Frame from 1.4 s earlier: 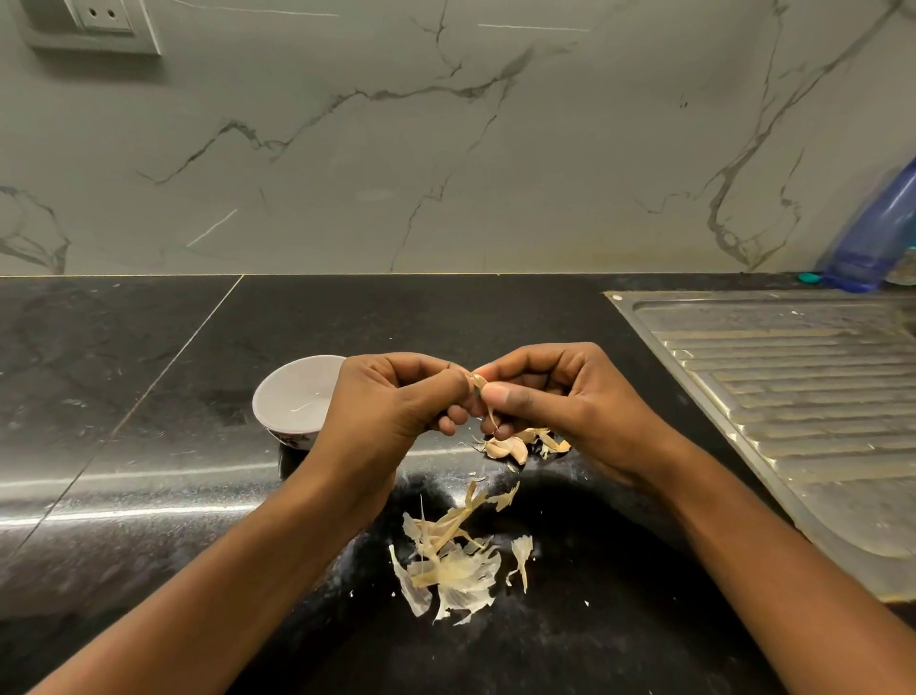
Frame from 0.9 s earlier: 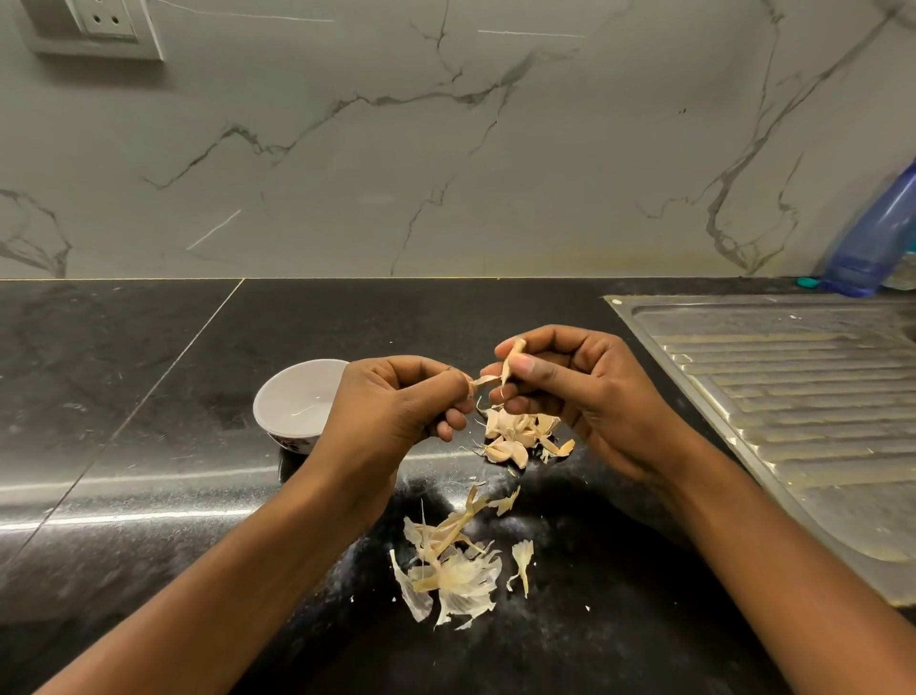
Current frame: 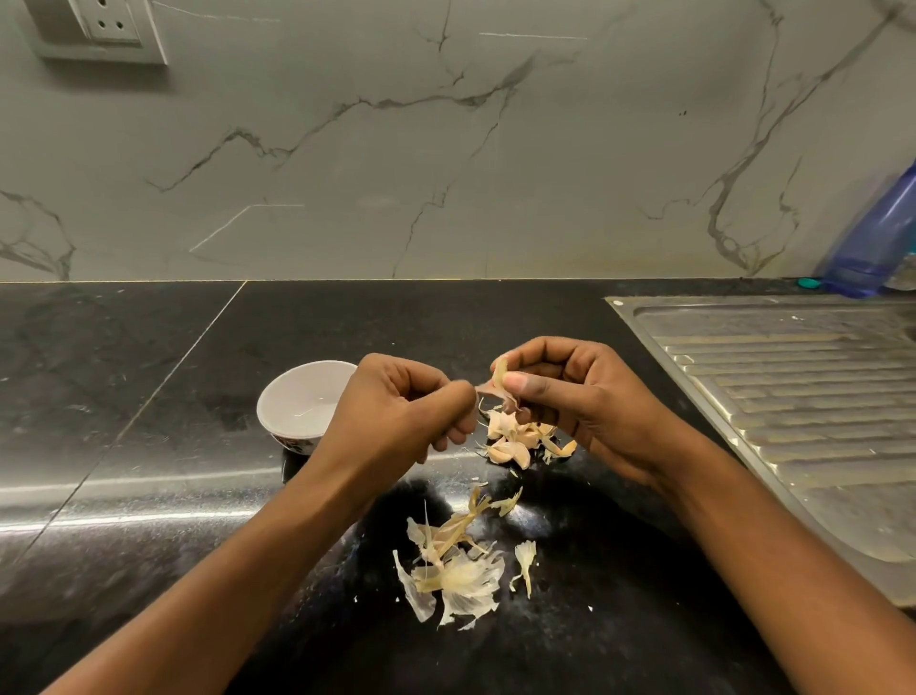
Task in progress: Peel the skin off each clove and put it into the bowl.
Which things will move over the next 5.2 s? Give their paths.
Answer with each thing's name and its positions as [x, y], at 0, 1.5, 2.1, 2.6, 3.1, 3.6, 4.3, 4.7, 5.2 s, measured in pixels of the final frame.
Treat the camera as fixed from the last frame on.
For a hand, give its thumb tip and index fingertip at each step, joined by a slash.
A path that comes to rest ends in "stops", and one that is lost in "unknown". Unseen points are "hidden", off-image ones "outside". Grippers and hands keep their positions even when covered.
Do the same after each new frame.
slender garlic clove: [499, 377] [476, 398] [475, 391] [510, 333] [493, 393] [489, 406] [487, 394] [478, 384] [494, 368]
left hand: [466, 393]/[473, 428] [454, 401]/[468, 408] [454, 395]/[467, 399] [462, 408]/[468, 420] [458, 388]/[470, 399] [460, 407]/[471, 407] [461, 400]/[474, 408] [466, 396]/[476, 401] [449, 385]/[466, 391]
right hand: [513, 384]/[496, 369] [494, 407]/[486, 390] [493, 403]/[487, 386] [534, 358]/[515, 337] [508, 398]/[498, 390] [505, 398]/[495, 394] [515, 396]/[491, 376] [506, 387]/[483, 373] [524, 364]/[499, 358]

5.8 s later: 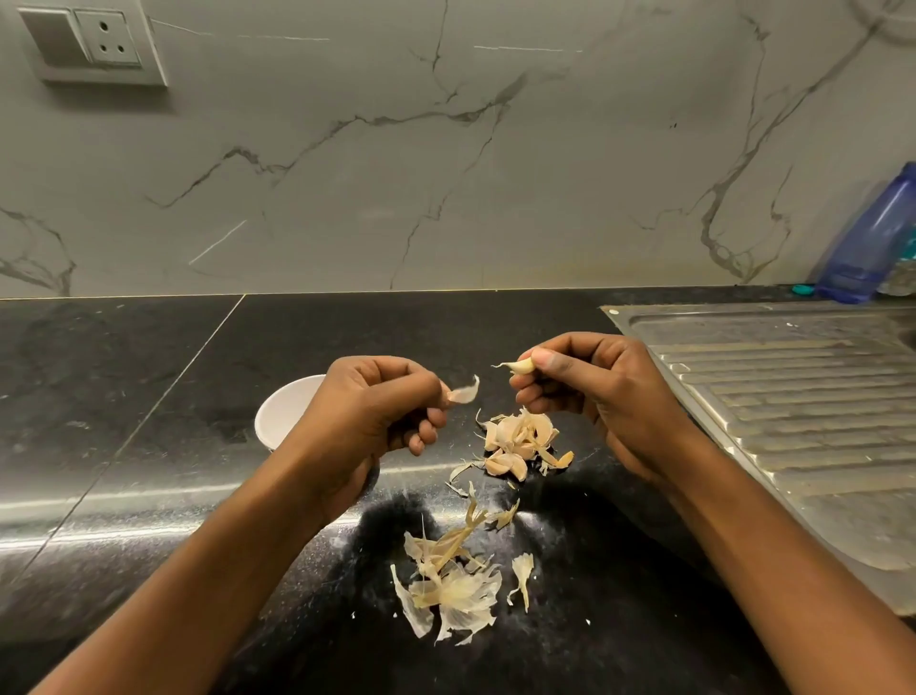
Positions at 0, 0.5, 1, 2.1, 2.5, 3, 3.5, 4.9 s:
slender garlic clove: [521, 367] [490, 411] [486, 410] [489, 386] [482, 395] stops
left hand: [438, 395]/[451, 409] [473, 495]/[469, 496] [462, 420]/[471, 432] [460, 411]/[476, 416] [461, 404]/[475, 404] [457, 409]/[472, 412] [449, 405]/[465, 410] [467, 406]/[467, 395]
right hand: [543, 357]/[521, 365] [512, 400]/[494, 389] [510, 403]/[496, 386] [509, 390]/[486, 379] [504, 399]/[483, 386] [500, 408]/[481, 385] [504, 399]/[488, 374] [498, 407]/[487, 387]

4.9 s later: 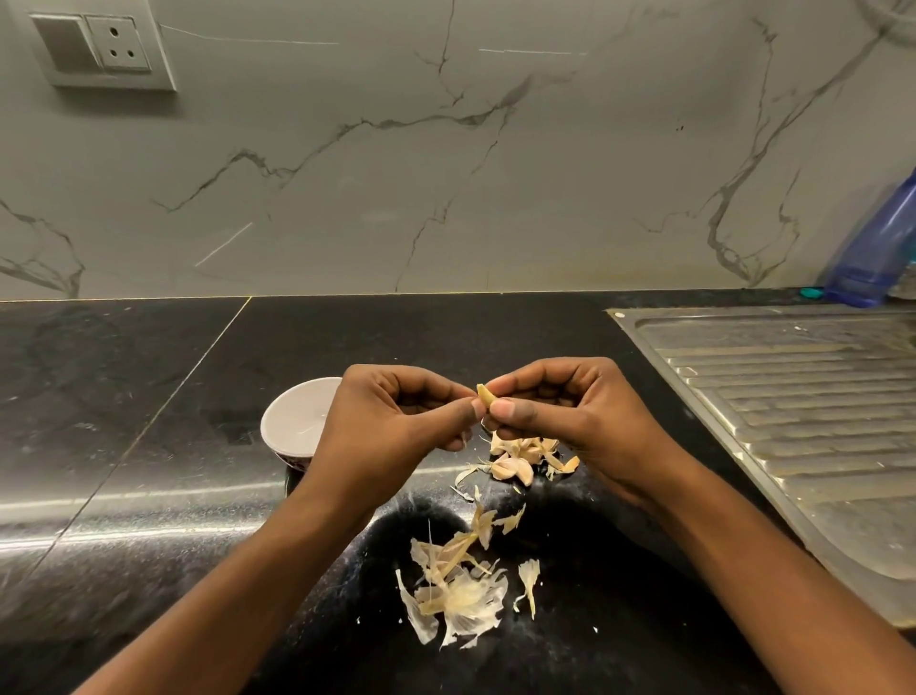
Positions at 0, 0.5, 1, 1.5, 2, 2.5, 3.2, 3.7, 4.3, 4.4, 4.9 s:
slender garlic clove: [487, 397] [485, 407] [482, 403] [484, 388] [508, 377] [501, 383] [487, 397] [482, 410] [493, 389] [495, 382] [375, 376]
left hand: [473, 410]/[473, 399] [473, 407]/[475, 397] [466, 408]/[470, 403] [474, 414]/[479, 398] [458, 396]/[460, 392] [462, 408]/[474, 422] [475, 408]/[478, 400] [475, 417]/[479, 417] [463, 416]/[467, 420] [466, 427]/[469, 432] [477, 479]/[469, 490]
right hand: [504, 411]/[493, 391] [499, 419]/[493, 398] [500, 417]/[492, 395] [505, 397]/[486, 380] [522, 384]/[500, 376] [516, 394]/[489, 376] [500, 409]/[480, 401] [492, 430]/[483, 421] [511, 402]/[490, 391] [514, 397]/[492, 383] [394, 378]/[393, 375]

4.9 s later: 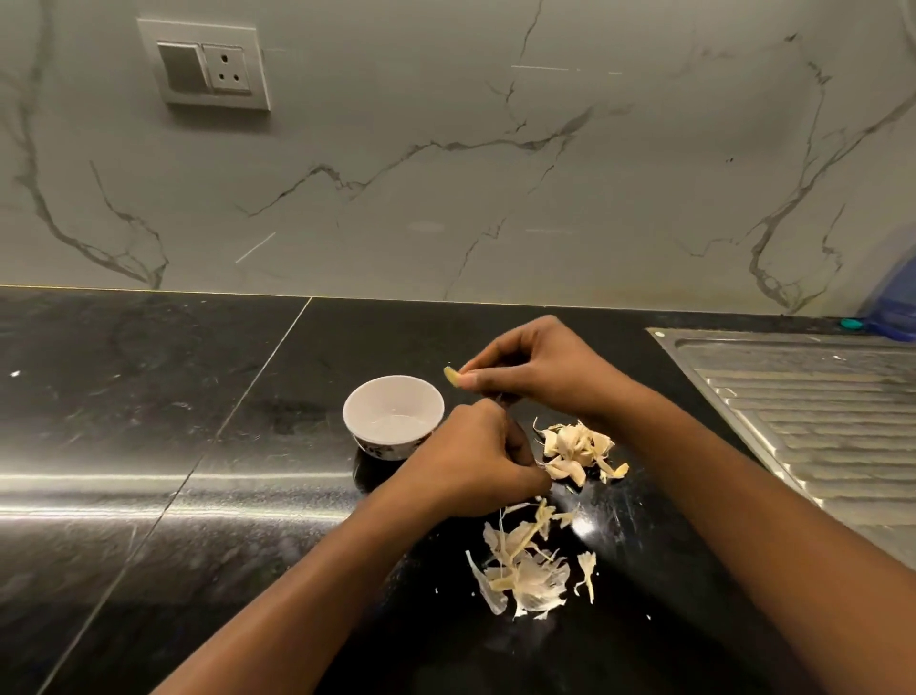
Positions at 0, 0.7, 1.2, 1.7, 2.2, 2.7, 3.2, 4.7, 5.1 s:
slender garlic clove: [454, 377] [423, 413] [401, 437] [401, 437] [401, 437] hidden hidden hidden hidden
small garlic clove: [557, 470] [557, 470] [557, 470] [557, 470] [593, 526] [554, 434] [539, 409] [537, 384] [531, 385]
left hand: [539, 475]/[530, 485] [534, 455]/[526, 479] [541, 484]/[536, 487] [532, 464]/[534, 478] [538, 475]/[542, 477] [556, 446]/[543, 436] [535, 423]/[535, 410] [532, 400]/[537, 385] [529, 403]/[532, 379]
right hand: [469, 380]/[466, 377] [570, 392]/[563, 388] [568, 483]/[586, 469] [584, 467]/[581, 465] [600, 525]/[591, 511] [559, 440]/[554, 425] [559, 412]/[547, 402] [560, 386]/[549, 378] [556, 387]/[546, 385]

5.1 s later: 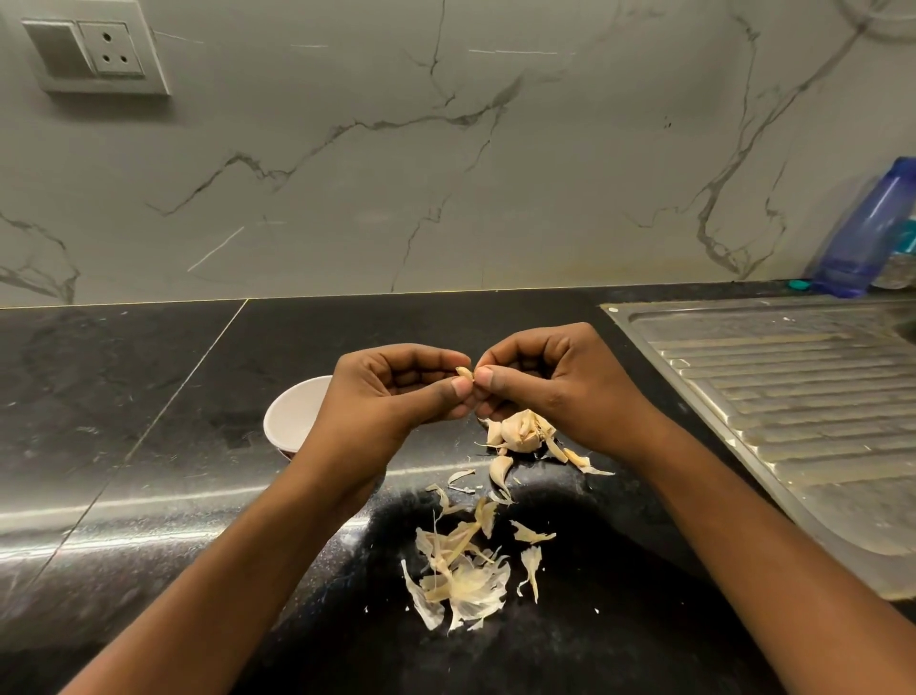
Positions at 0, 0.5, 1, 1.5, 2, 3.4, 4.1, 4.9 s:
left hand: [458, 394]/[462, 367] [446, 382]/[459, 351] [448, 386]/[454, 364] [453, 390]/[461, 374] [460, 385]/[466, 384] [457, 393]/[474, 397] [456, 389]/[463, 386] [454, 395]/[463, 384]
right hand: [489, 374]/[480, 372] [492, 418]/[492, 404] [495, 389]/[485, 391] [487, 389]/[473, 367] [488, 394]/[473, 361] [494, 381]/[477, 362] stops

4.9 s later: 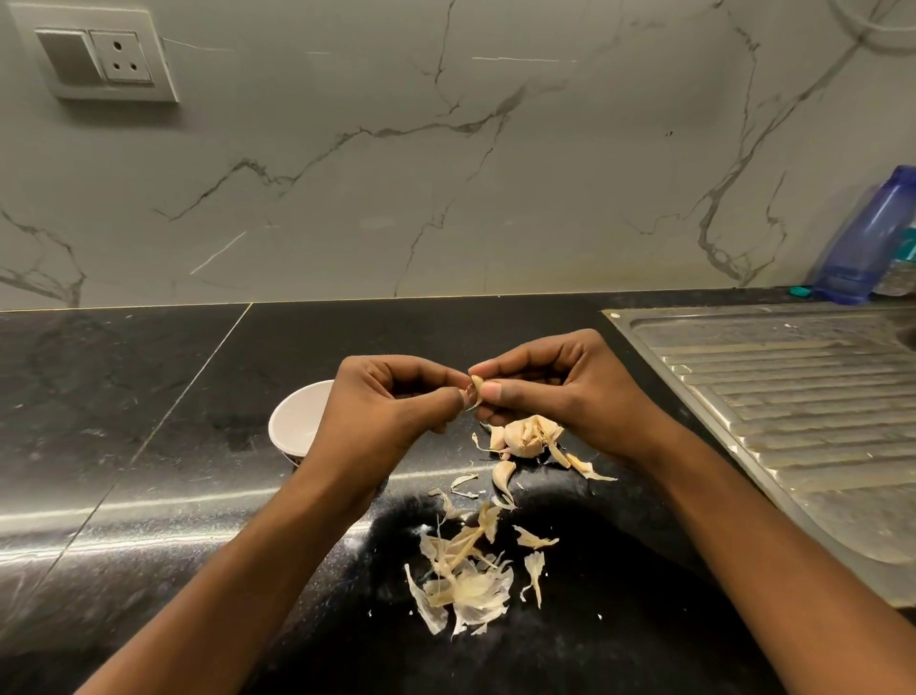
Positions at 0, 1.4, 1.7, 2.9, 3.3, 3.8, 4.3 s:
small garlic clove: [475, 387] [490, 377] [484, 378] [465, 386] [489, 354] [478, 376] [469, 381]
left hand: [458, 400]/[467, 389] [446, 384]/[462, 394] [464, 393]/[471, 392] [453, 390]/[470, 393] [433, 370]/[446, 372] [464, 395]/[468, 381] [448, 392]/[459, 393]
right hand: [496, 393]/[481, 370] [501, 386]/[495, 365] [495, 387]/[491, 364] [484, 390]/[471, 373] [510, 369]/[490, 342] [495, 391]/[480, 362] [494, 393]/[476, 374]

